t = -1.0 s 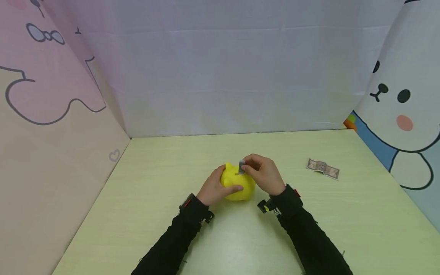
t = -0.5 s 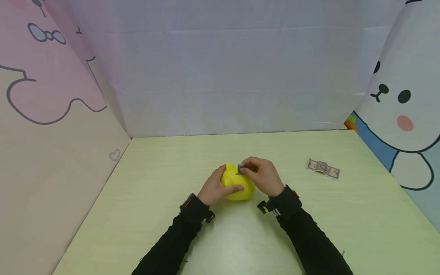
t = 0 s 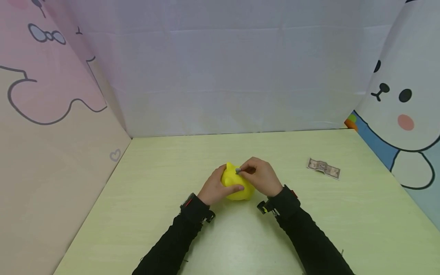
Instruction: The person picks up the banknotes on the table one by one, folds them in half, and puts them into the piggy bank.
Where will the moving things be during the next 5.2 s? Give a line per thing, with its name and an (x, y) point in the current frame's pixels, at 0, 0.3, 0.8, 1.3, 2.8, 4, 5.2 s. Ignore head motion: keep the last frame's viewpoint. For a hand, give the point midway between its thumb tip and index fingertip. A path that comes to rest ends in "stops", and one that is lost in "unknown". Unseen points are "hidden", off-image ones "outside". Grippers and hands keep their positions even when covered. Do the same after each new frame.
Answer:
right hand: (239, 173) (238, 170) (238, 170) (239, 172) (238, 176) (238, 176) (328, 149)

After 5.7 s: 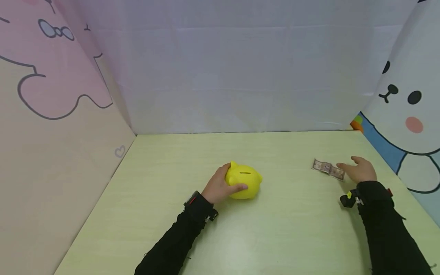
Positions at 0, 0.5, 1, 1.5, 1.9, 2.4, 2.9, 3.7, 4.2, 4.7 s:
pinkish-brown banknote: (329, 169) (329, 169) (328, 169) (329, 169) (331, 169) (328, 169) (323, 167) (305, 159) (285, 155) (262, 158)
right hand: (346, 159) (343, 165) (341, 169) (343, 171) (343, 173) (339, 170) (334, 163) (311, 153) (291, 149) (268, 152)

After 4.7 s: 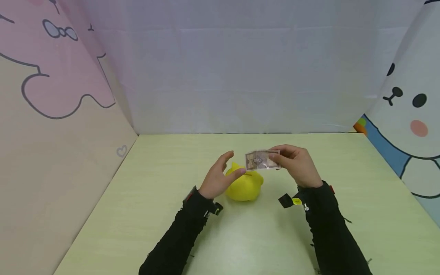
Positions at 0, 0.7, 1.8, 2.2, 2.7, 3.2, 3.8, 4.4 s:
pinkish-brown banknote: (263, 160) (251, 164) (246, 163) (245, 163) (245, 162) (246, 163) (251, 165) (249, 169)
left hand: (237, 159) (236, 163) (230, 162) (229, 163) (230, 159) (230, 158) (238, 162) (243, 166)
right hand: (269, 153) (262, 157) (262, 161) (261, 162) (261, 162) (260, 162) (257, 163) (254, 165)

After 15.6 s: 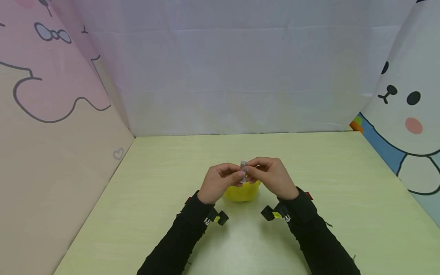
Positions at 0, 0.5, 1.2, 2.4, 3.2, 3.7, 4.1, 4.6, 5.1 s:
pinkish-brown banknote: (243, 172) (244, 172) (244, 174) (247, 171) (246, 168) (253, 165) (253, 164) (252, 164) (249, 168)
right hand: (243, 168) (245, 163) (243, 169) (247, 165) (247, 168) (254, 164) (253, 164) (252, 164) (248, 167)

